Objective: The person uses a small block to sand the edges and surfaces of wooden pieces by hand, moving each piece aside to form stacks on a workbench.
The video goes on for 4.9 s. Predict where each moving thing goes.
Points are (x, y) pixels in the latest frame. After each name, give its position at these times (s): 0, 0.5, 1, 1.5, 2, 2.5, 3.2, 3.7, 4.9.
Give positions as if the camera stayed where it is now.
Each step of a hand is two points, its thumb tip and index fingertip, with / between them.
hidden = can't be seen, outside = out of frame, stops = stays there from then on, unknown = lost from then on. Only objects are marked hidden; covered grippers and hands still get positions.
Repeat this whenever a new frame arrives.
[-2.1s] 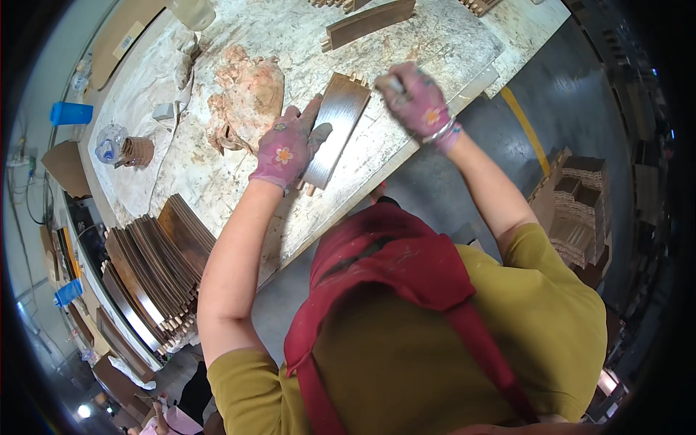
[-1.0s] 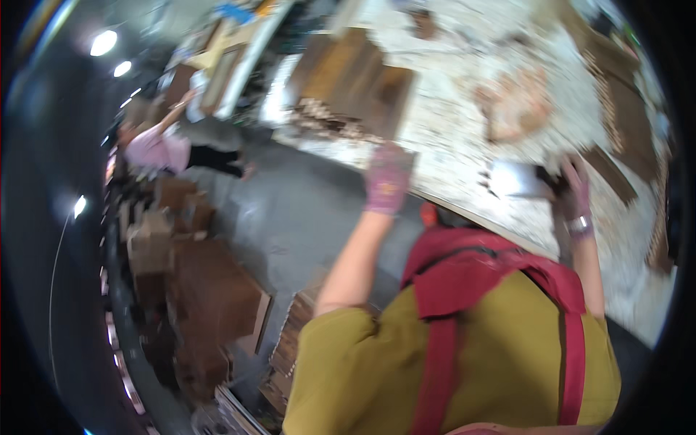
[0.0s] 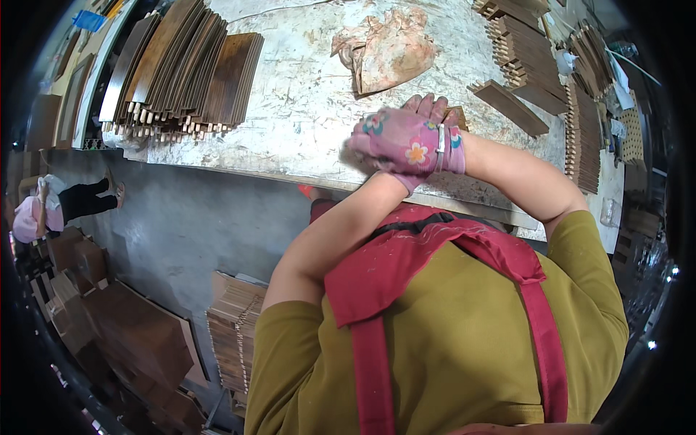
small grey sanding block: (355, 150) (464, 80) (447, 97) (446, 94) (436, 96) (434, 93) (325, 127) (331, 120) (381, 108)
stained orange-white rag: (384, 51) (394, 44) (374, 114) (395, 112) (383, 115) (382, 107) (423, 118) (448, 105) (399, 24)
brown wooden slat with dowels: (413, 136) (417, 130) (411, 132) (420, 130) (420, 133) (415, 133) (428, 131) (418, 136) (426, 133)
left hand: (450, 143)/(453, 110) (404, 76)/(401, 61) (376, 133)/(370, 117) (389, 150)/(408, 129) (390, 149)/(410, 134) (370, 135)/(407, 119) (419, 138)/(433, 146) (466, 125)/(462, 123) (398, 74)/(415, 39)
right hand: (383, 157)/(357, 141) (477, 75)/(465, 69) (464, 96)/(452, 91) (462, 93)/(452, 90) (455, 91)/(446, 88) (452, 90)/(443, 86) (326, 127)/(327, 114) (329, 122)/(333, 108) (393, 107)/(394, 95)

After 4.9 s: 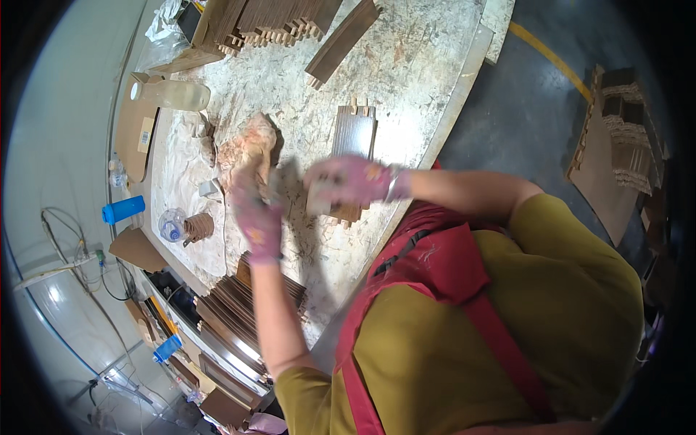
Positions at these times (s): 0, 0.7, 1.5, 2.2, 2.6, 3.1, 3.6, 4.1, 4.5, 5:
small grey sanding block: (319, 200) (395, 89) (388, 109) (333, 210) (331, 213) (311, 184) (321, 133) (330, 94) (335, 94) (325, 114)
stained orange-white rag: (247, 150) (254, 164) (254, 164) (254, 164) (254, 164) (254, 164) (254, 164) (250, 167) (321, 190) (325, 206)
brown wooden slat with dowels: (352, 159) (347, 153) (356, 145) (363, 147) (365, 148) (357, 163) (356, 150) (348, 167) (355, 151) (346, 172)
left hand: (291, 175)/(259, 151) (337, 169)/(328, 159) (366, 175)/(342, 141) (403, 162)/(392, 151) (406, 161)/(390, 147) (390, 150)/(380, 136) (390, 155)/(369, 138) (279, 150)/(259, 142) (335, 182)/(314, 179) (342, 221)/(328, 205)
right hand: (319, 193)/(311, 180) (399, 73)/(394, 73) (384, 99)/(387, 90) (345, 210)/(331, 212) (337, 205)/(325, 215) (312, 190)/(304, 180) (320, 142)/(316, 128) (326, 86)/(316, 77) (335, 81)/(328, 80) (326, 101)/(321, 98)

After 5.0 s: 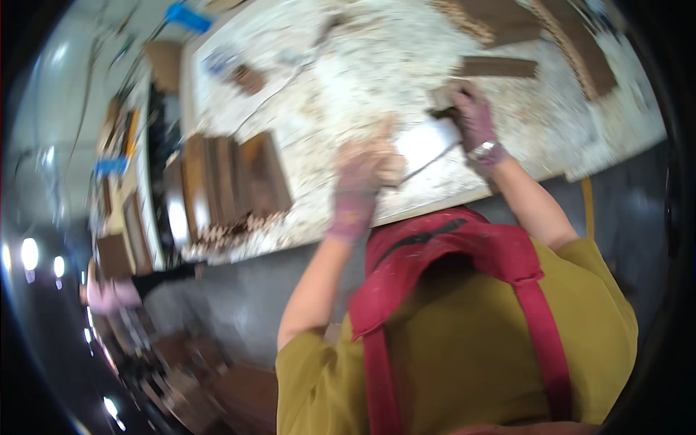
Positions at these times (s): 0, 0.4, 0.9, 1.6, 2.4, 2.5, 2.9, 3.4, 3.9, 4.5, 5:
small grey sanding block: (443, 97) (377, 180) (422, 138) (472, 90) (452, 112) (450, 111) (505, 85) (464, 98) (472, 147) (506, 126) (396, 162)
stained orange-white rag: (372, 156) (424, 110) (456, 109) (339, 88) stops
brown wooden slat with dowels: (419, 147) (439, 138) (439, 139) (438, 139) (261, 170) stops
brown wooden slat with dowels: hidden hidden hidden hidden (430, 144) (430, 144) (434, 138) (443, 135) (433, 142) stops
left hand: (378, 178)/(381, 156) (427, 117)/(420, 99) (481, 142)/(478, 124) (425, 132)/(404, 90) (281, 185)/(255, 180) (282, 189)/(261, 186) (419, 160)/(403, 135) (433, 163)/(430, 131) (406, 150)/(409, 125) (406, 152)/(409, 130) (469, 182)/(459, 152)
right hand: (454, 90)/(449, 85) (373, 191)/(369, 176) (368, 190)/(357, 181) (479, 84)/(469, 78) (459, 104)/(448, 96) (457, 103)/(447, 95) (511, 88)/(504, 74) (465, 93)/(466, 89) (470, 154)/(469, 146) (498, 121)/(506, 119) (405, 160)/(390, 151)

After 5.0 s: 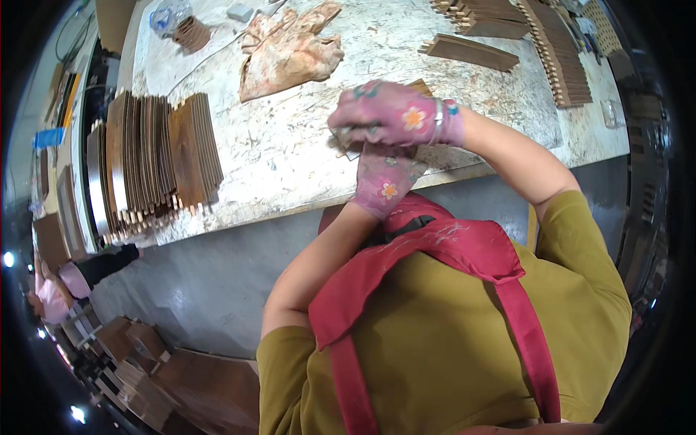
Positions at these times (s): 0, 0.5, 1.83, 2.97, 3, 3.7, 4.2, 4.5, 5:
small grey sanding block: (346, 135) (331, 88) (425, 66) (346, 164) (347, 165) (465, 83) (440, 88) (408, 71) (440, 113)
stained orange-white rag: (289, 51) (289, 51) (289, 51) (405, 94) (411, 96) (316, 37) stops
brown wooden slat with dowels: (389, 122) (378, 128) (384, 112) (397, 121) (398, 122) (398, 120) (367, 90) (374, 108) (375, 108)
left hand: (423, 165)/(415, 131) (426, 160)/(414, 131) (346, 143)/(317, 107) (392, 120)/(418, 102) (397, 117)/(422, 101) (362, 99)/(353, 55) (352, 117)/(338, 81) (357, 144)/(351, 102) (362, 145)/(365, 112)
right hand: (358, 134)/(340, 122) (338, 97)/(324, 80) (437, 62)/(437, 50) (347, 164)/(335, 152) (346, 166)/(334, 154) (472, 82)/(462, 76) (452, 74)/(443, 76) (413, 62)/(416, 61) (437, 100)/(436, 97)

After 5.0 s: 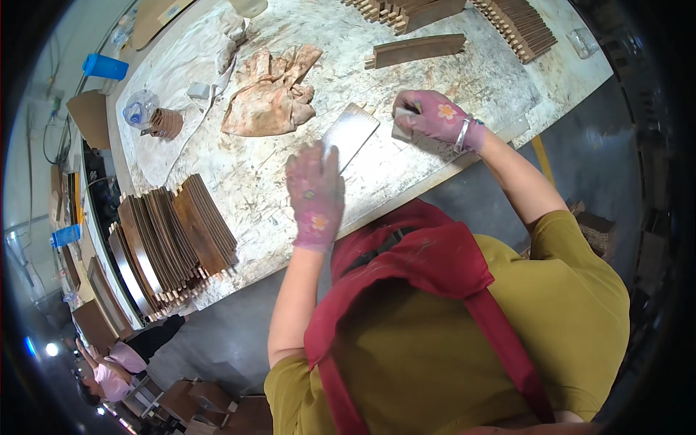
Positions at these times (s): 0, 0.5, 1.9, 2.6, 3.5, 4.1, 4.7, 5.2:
small grey sanding block: (403, 124) (284, 170) (325, 116) (375, 83) (510, 68) (417, 99) (408, 102) (333, 137)
brown wooden slat with dowels: (341, 144) (336, 151) (325, 164) (332, 146) (195, 230) stops
brown wooden slat with dowels: (419, 50) (419, 50) (419, 50) (419, 50) (429, 45) (379, 137) (365, 150) (359, 152)
left hand: (343, 178)/(335, 149) (381, 190)/(363, 162) (338, 192)/(293, 171) (343, 163)/(324, 135) (397, 60)/(393, 37) (388, 157)/(378, 120) (391, 157)/(396, 139) (399, 166)/(403, 150)
right hand: (395, 113)/(396, 108) (283, 171)/(283, 164) (326, 101)/(320, 98) (383, 74)/(372, 69) (523, 69)/(512, 63) (417, 92)/(418, 89) (410, 105)/(404, 94) (332, 137)/(334, 132)

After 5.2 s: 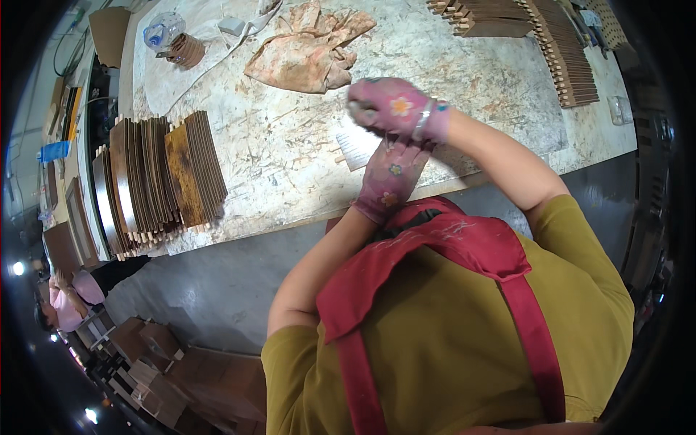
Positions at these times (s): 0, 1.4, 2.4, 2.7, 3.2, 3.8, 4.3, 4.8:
small grey sanding block: (362, 112) (469, 57) (445, 105) (376, 89) (317, 84) (360, 137) (455, 91) (410, 101)
brown wooden slat with dowels: (383, 135) (387, 106) (386, 98) (367, 109) (365, 109) (378, 105) (381, 99) (279, 174)
left hand: (418, 162)/(427, 147) (369, 126)/(357, 108) (380, 126)/(378, 88) (415, 152)/(405, 112) (408, 141)/(397, 110) (341, 116)/(350, 92) (383, 119)/(377, 83) (286, 162)/(251, 145)
right hand: (362, 111)/(364, 107) (471, 48)/(465, 45) (445, 96)/(450, 97) (381, 93)/(372, 72) (323, 89)/(312, 83) (368, 143)/(363, 133) (456, 92)/(464, 81) (416, 104)/(413, 87)

